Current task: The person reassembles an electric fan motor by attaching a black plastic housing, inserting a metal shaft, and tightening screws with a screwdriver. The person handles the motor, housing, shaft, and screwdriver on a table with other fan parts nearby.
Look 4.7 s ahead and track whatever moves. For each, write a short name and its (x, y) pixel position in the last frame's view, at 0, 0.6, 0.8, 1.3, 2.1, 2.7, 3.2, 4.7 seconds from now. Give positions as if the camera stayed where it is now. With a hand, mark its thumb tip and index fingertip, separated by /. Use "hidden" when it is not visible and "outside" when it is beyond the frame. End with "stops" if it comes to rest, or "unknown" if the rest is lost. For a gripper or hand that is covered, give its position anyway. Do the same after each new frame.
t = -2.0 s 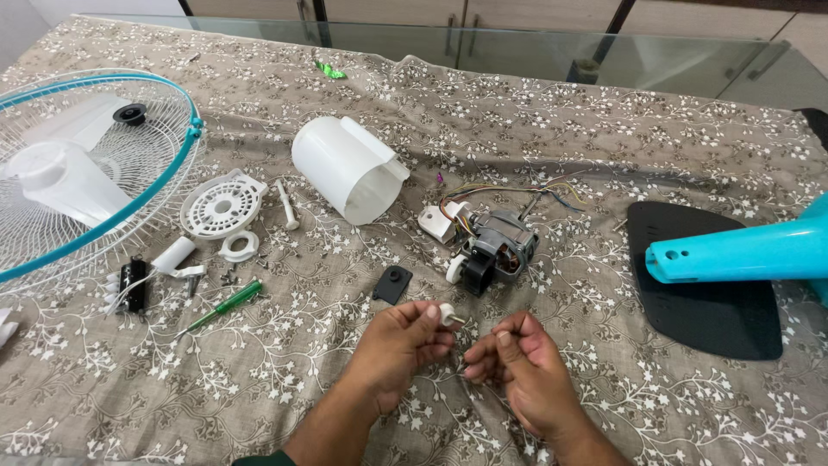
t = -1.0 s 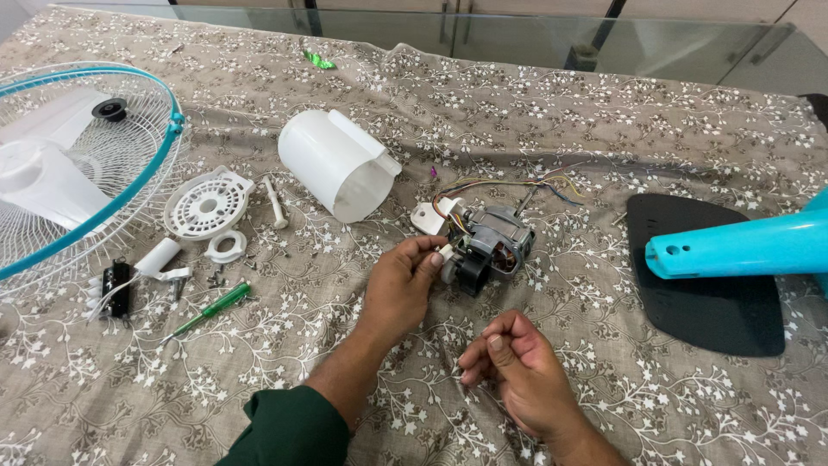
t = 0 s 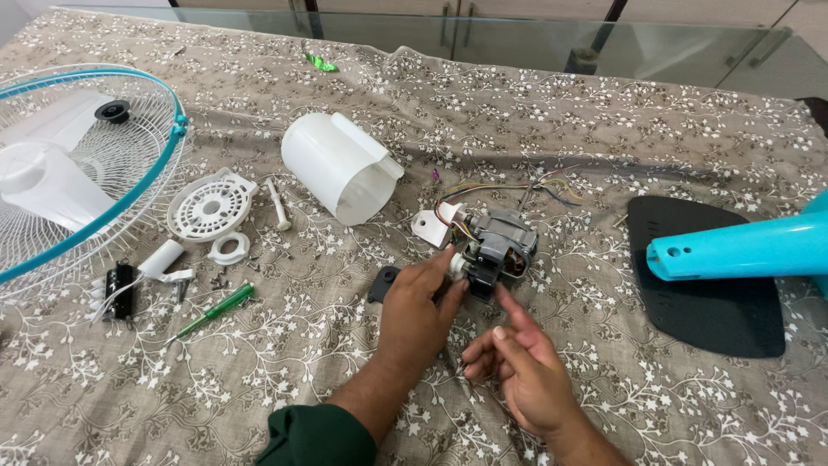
small white plastic gear: (457, 261) (450, 260) (446, 257) (426, 251) (482, 321) (524, 297) (507, 307) (464, 284)
thin metal gear shaft: hidden hidden hidden (440, 257) (487, 310) (468, 331) (438, 286) (430, 270)
left hand: (464, 286)/(451, 249) (452, 274)/(444, 251) (445, 264)/(444, 246) (425, 258)/(422, 246) (484, 326)/(481, 334) (459, 329)/(468, 317) (474, 286)/(445, 276) (442, 271)/(434, 254)
right hand: (500, 332)/(496, 289) (484, 330)/(486, 289) (480, 331)/(479, 285) (516, 329)/(514, 327) (493, 331)/(482, 315) (543, 299)/(514, 302) (527, 305)/(512, 306) (471, 293)/(463, 279)

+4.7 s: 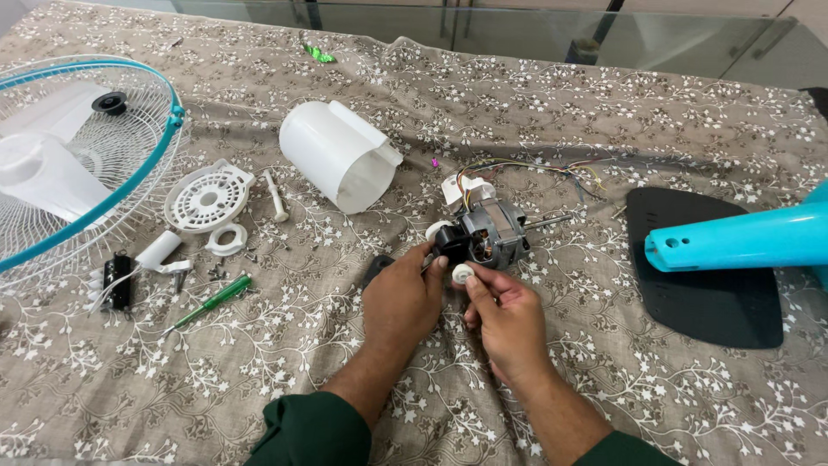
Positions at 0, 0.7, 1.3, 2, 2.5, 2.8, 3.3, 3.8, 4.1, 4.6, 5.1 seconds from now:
grey fan motor with black gearbox and wires: (489, 233) (490, 237) (489, 238) (488, 236) (495, 243) (507, 244) (515, 242) (508, 241) stops
small white plastic gear: (463, 274) (458, 256) hidden hidden hidden hidden hidden hidden hidden hidden hidden
thin metal gear shaft: (428, 260) hidden hidden hidden hidden hidden (502, 306) (496, 278) stops
left hand: (441, 261)/(433, 244) (422, 264)/(427, 230) (425, 272)/(435, 229) (425, 273)/(431, 232) (460, 307)/(459, 274) (502, 332)/(493, 285) (501, 315)/(495, 301) (488, 281)/(485, 271) (495, 287)/(483, 283) (488, 286)/(491, 275) (489, 287)/(493, 273)
right hand: (470, 283)/(462, 270) (465, 265)/(457, 267) (457, 255)/(452, 273) (458, 252)/(461, 276) (491, 283)/(490, 276) (533, 282)/(522, 288) (536, 293)/(536, 286) (529, 291)/(528, 285) stops

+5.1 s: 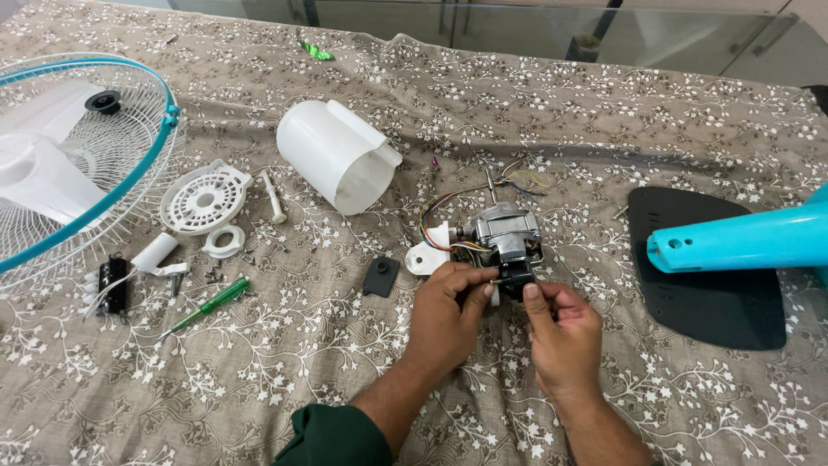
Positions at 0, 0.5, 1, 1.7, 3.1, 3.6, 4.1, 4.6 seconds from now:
thin metal gear shaft: (497, 280) (494, 280) (495, 279) hidden hidden (468, 258) stops
left hand: (489, 288)/(493, 274) (489, 285)/(484, 279) (491, 284)/(484, 274) (493, 298)/(478, 271) (478, 287)/(474, 270) (458, 277)/(457, 234) (475, 270)/(458, 224) (474, 267)/(460, 229)
right hand: (530, 291)/(525, 290) (528, 291)/(522, 287) (528, 291)/(524, 284) (513, 303)/(516, 289) (505, 308)/(513, 297) (489, 324)/(483, 278) (488, 309)/(489, 266) (486, 314)/(486, 279)

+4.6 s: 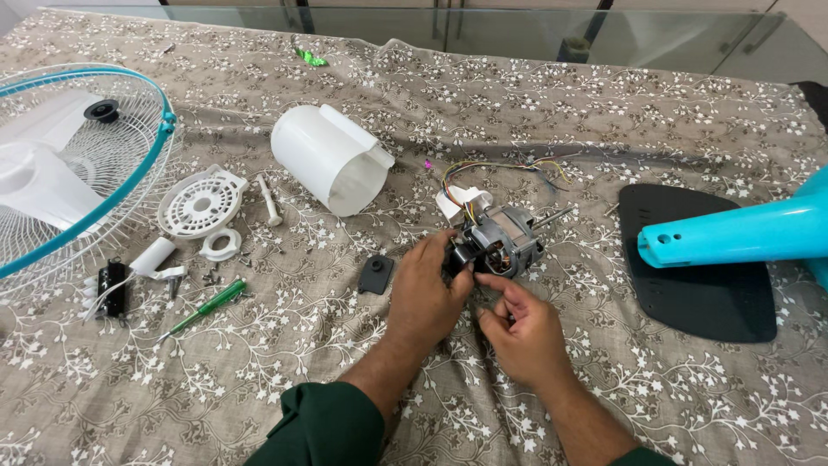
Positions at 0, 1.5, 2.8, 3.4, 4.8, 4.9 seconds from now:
grey fan motor with black gearbox and wires: (499, 241) (495, 246) (494, 247) (495, 246) (481, 265) (481, 265)
left hand: (466, 268)/(452, 231) (450, 251)/(450, 256) (499, 321)/(490, 318) (472, 301)/(453, 279) (426, 259)/(435, 239) (422, 261)/(433, 241)
right hand: (479, 315)/(479, 280) (482, 308)/(487, 277) (486, 316)/(479, 274) (480, 309)/(476, 273) (476, 324)/(475, 329) (475, 333)/(480, 341)

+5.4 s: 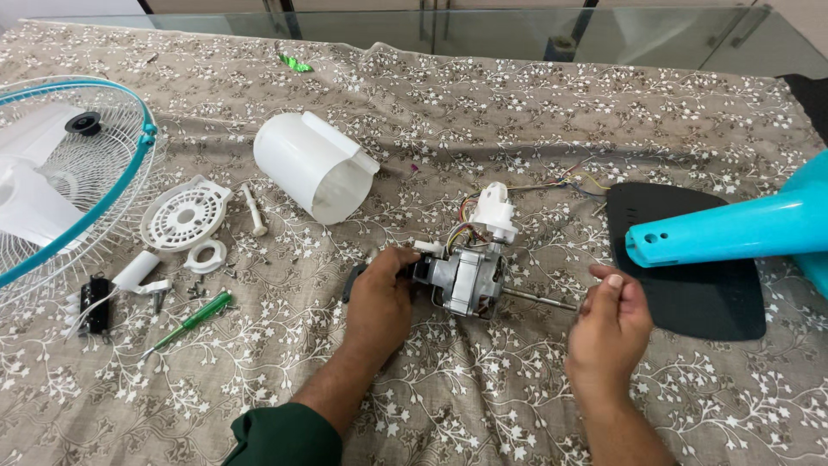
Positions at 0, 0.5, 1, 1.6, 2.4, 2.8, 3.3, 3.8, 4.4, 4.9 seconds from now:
grey fan motor with black gearbox and wires: (464, 280) (471, 298) (471, 291) (477, 285) (472, 264) stops
thin metal gear shaft: hidden hidden hidden hidden (449, 308) (443, 298) (448, 293) (439, 293) (436, 290) (433, 289)
left hand: (397, 282)/(410, 258) (405, 292)/(422, 276) (402, 296)/(418, 270) (419, 290)/(420, 267) (423, 290)/(417, 264) stops
right hand: (614, 274)/(593, 270) (544, 294)/(551, 322) (559, 287)/(557, 300) (561, 283)/(566, 280) (449, 325)/(450, 311) (448, 310)/(445, 299) (456, 305)/(456, 296) (445, 309)/(446, 299) stops

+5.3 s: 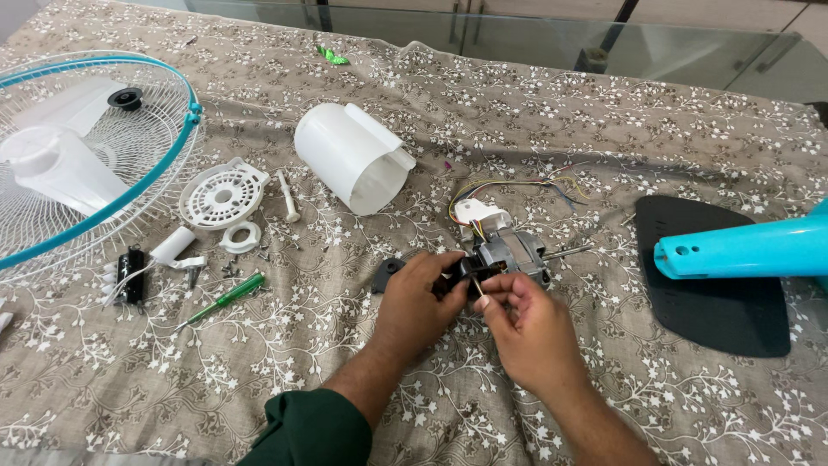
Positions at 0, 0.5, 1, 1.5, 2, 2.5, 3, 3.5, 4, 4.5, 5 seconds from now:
thin metal gear shaft: (479, 287) (480, 286) (493, 299) (500, 321) (499, 324) hidden hidden hidden hidden hidden hidden
small black plastic gearbox cover: (387, 274) (387, 274) (387, 274) (387, 274) (387, 274) (387, 274) (387, 274) (387, 274) (387, 274) (381, 282) (374, 290)
left hand: (464, 286)/(456, 256) (464, 286)/(458, 254) (464, 283)/(456, 253) (463, 283)/(457, 254) (470, 288)/(457, 254) (458, 275)/(439, 260) (432, 385)/(405, 316) (336, 367)/(335, 340) (268, 340)/(286, 322) (231, 304)/(243, 293) (214, 299)/(191, 278)
right hand: (485, 303)/(484, 293) (490, 292)/(483, 287) (526, 303)/(498, 297) (509, 309)/(506, 315) (509, 311)/(504, 319) (504, 323)/(517, 332) (431, 315)/(394, 324) (362, 302)/(321, 315) (310, 301)/(297, 305) (327, 314)/(330, 276) (347, 308)/(352, 272)

